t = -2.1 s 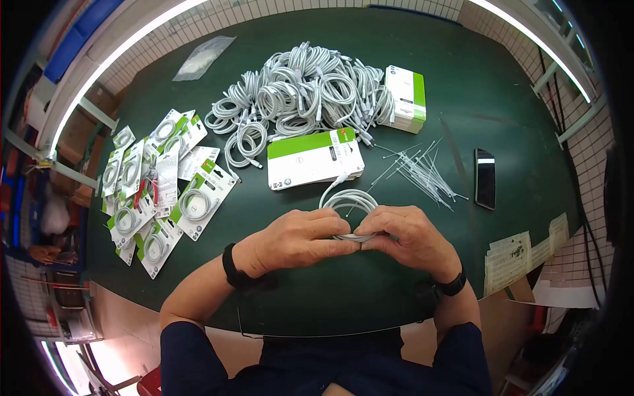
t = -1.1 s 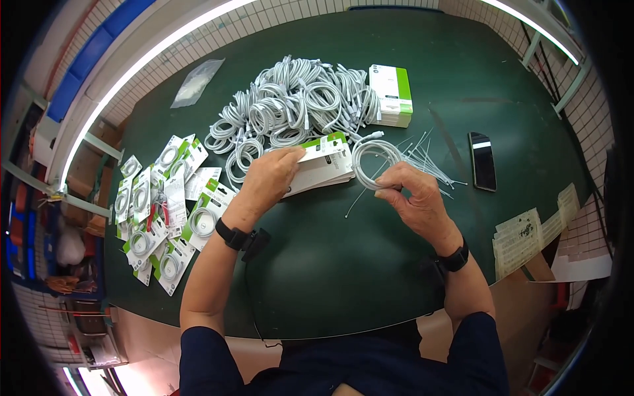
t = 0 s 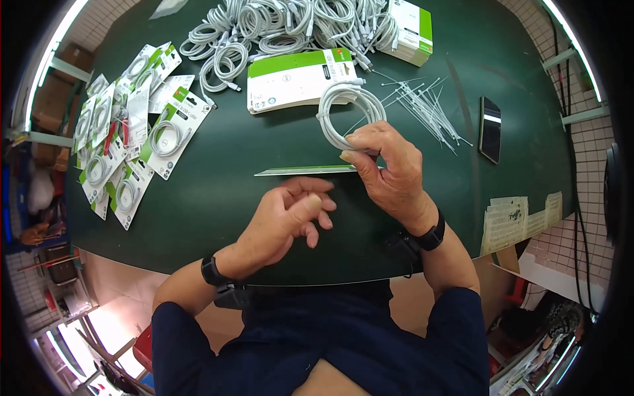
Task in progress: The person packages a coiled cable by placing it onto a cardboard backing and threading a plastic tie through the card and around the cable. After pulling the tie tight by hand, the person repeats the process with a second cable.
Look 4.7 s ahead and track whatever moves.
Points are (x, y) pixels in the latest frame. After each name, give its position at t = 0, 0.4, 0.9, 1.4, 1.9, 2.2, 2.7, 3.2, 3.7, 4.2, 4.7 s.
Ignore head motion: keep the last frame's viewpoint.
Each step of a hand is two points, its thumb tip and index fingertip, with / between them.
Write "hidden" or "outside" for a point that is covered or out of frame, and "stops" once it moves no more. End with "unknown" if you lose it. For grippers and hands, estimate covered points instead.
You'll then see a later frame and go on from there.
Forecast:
coiled white cable: (352, 117) (321, 149) (333, 130) (326, 133) (326, 133) (328, 137) (328, 135) (247, 75) (251, 75) (333, 181) (387, 240)
green and white backing card: (315, 170) (304, 164) (326, 138) (317, 142) (312, 146) (315, 152) (315, 145) (265, 85) (261, 83) (332, 165) (363, 221)
white zip tie: (369, 113) (369, 113) (369, 113) (369, 113) (369, 113) (369, 113) (369, 113) (369, 113) (334, 126) (406, 98) (415, 121)
left hand: (319, 197)/(329, 195) (301, 183)/(313, 176) (327, 169)/(334, 157) (320, 138)/(318, 127) (318, 135)/(320, 124) (322, 137)/(329, 143) (323, 135)/(326, 136) (244, 82)/(243, 73) (242, 79)/(238, 74) (321, 183)/(324, 156) (339, 221)/(363, 204)
right hand: (343, 154)/(352, 139) (331, 190)/(332, 175) (339, 175)/(340, 159) (327, 181)/(327, 161) (337, 174)/(326, 156) (345, 174)/(329, 158) (339, 172)/(328, 158) (372, 131)/(371, 116) (354, 139)/(361, 132) (391, 115)/(390, 115) (383, 125)/(384, 132)

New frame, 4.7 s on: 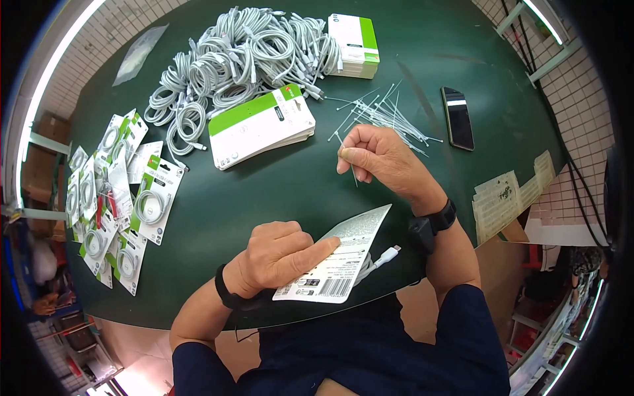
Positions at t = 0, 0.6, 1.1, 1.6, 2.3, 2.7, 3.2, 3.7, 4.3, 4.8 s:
coiled white cable: (369, 264) (388, 275) (394, 282) hidden hidden hidden (292, 163) (300, 141) (291, 134) (309, 145)
green and white backing card: (335, 257) (342, 268) (346, 276) (348, 284) (344, 283) (342, 280) (290, 158) (301, 140) (288, 135) (300, 139)
white zip tie: (348, 161) (331, 159) (323, 183) (305, 232) (319, 248) (314, 230) (289, 203) (279, 195) (261, 216) (282, 222)
left hand: (321, 256)/(337, 237) (322, 263)/(344, 250) (325, 276)/(349, 262) (329, 281)/(351, 274) (329, 275)/(347, 265) (330, 268)/(345, 255) (291, 178)/(285, 160) (288, 146)/(283, 134) (284, 143)/(281, 133) (304, 161)/(300, 143)
right hand: (343, 153)/(346, 159) (340, 154)/(342, 159) (352, 167)/(353, 166) (345, 244)/(349, 228) (341, 260)/(346, 248) (340, 245)/(342, 233) (373, 183)/(387, 170) (319, 189)/(312, 184) (308, 216)/(307, 220) (319, 184)/(307, 184)

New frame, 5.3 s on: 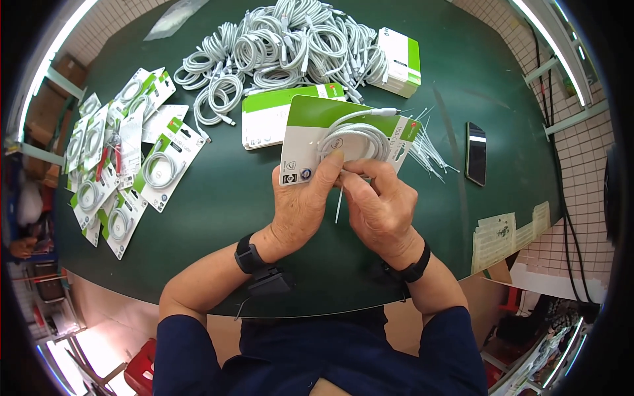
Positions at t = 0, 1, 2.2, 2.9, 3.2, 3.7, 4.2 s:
white zip tie: (339, 201) (335, 219) (357, 173) (356, 197) stops
left hand: (337, 155)/(339, 145) (332, 151)/(322, 125) (347, 163)/(349, 151) (346, 157)/(347, 143) (345, 156)/(345, 143) (347, 159)/(347, 146) (348, 161)/(347, 148)
right hand: (346, 181)/(345, 175) (337, 199)/(336, 200) (367, 169)/(362, 158) (365, 192)/(359, 192) (367, 187)/(363, 191) (365, 187)/(360, 189) (361, 187)/(360, 188)

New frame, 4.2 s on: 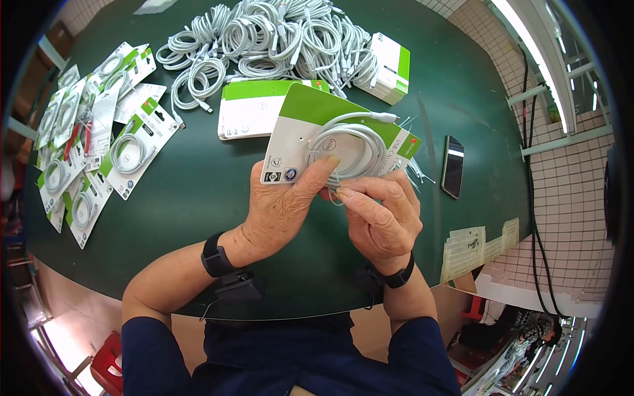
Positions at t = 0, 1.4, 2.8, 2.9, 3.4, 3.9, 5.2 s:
coiled white cable: (347, 155) (347, 155) (345, 154) (346, 154) (348, 158) (340, 160) (346, 194)
green and white backing card: (338, 141) (337, 140) (334, 140) (336, 140) (339, 151) (338, 157) (352, 191)
white zip tie: (335, 203) (347, 195) (338, 203) (339, 204) (339, 199) (329, 201) hidden
left hand: (332, 162)/(331, 149) (334, 163)/(333, 148) (332, 161)/(330, 149) (333, 163)/(331, 151) (337, 173)/(337, 160) (328, 175)/(330, 163) (338, 197)/(336, 164)
right hand: (342, 191)/(344, 192) (352, 185)/(361, 185) (341, 195)/(348, 196) (342, 194)/(348, 194) (349, 181)/(350, 179) (340, 191)/(339, 185) (366, 175)/(348, 173)

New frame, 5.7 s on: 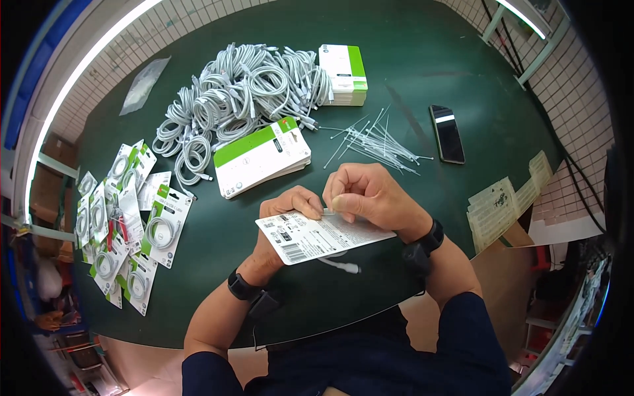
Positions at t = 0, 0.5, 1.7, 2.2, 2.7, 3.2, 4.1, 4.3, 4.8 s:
coiled white cable: (337, 263) (309, 173) (313, 207) (316, 205) (313, 207) (323, 221) (335, 233) stops
green and white backing card: (323, 236) (311, 170) (314, 196) (314, 193) (312, 194) (333, 210) (344, 224) stops
white zip tie: (328, 213) hidden (305, 185) (306, 184) (305, 185) (318, 196) (328, 210) (329, 208) (333, 208)
left hand: (325, 227)/(318, 220) (309, 192)/(299, 172) (296, 211)/(300, 193) (297, 210)/(300, 199) (295, 213)/(296, 201) (303, 220)/(307, 215) (316, 235)/(315, 231) (315, 233)/(319, 228) (313, 233)/(317, 226)
right hand: (331, 200)/(339, 203) (356, 159)/(351, 147) (326, 198)/(330, 191) (328, 199)/(334, 194) (323, 200)/(331, 195) (354, 160)/(354, 148) (378, 148)/(381, 146) (379, 145)/(383, 144) (371, 149)/(371, 144)

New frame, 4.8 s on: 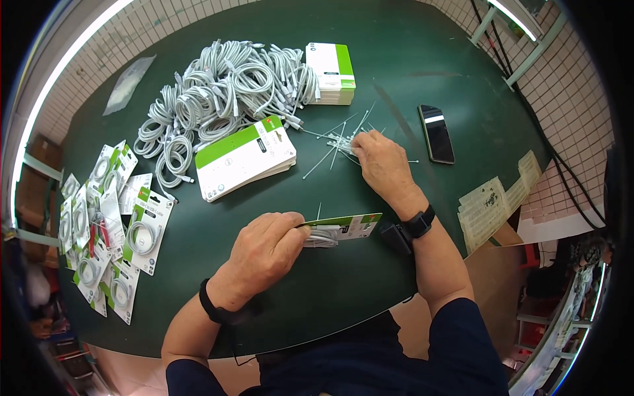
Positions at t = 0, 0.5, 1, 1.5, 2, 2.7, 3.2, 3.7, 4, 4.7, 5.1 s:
white zip tie: (320, 211) (320, 210) (319, 211) (320, 213) (323, 217) (321, 221) (320, 224) (319, 222) (318, 222) hidden hidden
white zip tie: hidden (354, 141) (361, 132) (391, 123) (351, 175) (323, 194) (320, 199) (316, 204) (315, 210) (320, 244) (334, 238)
right hand: (358, 149)/(358, 144) (358, 142)/(358, 141) (365, 133)/(366, 131) (389, 113)/(386, 116) (352, 141)/(350, 149) (319, 174)/(320, 177) (317, 182)/(318, 186) (313, 189)/(316, 190) (311, 194)/(314, 195) (319, 222)/(320, 217) (316, 221)/(311, 216)

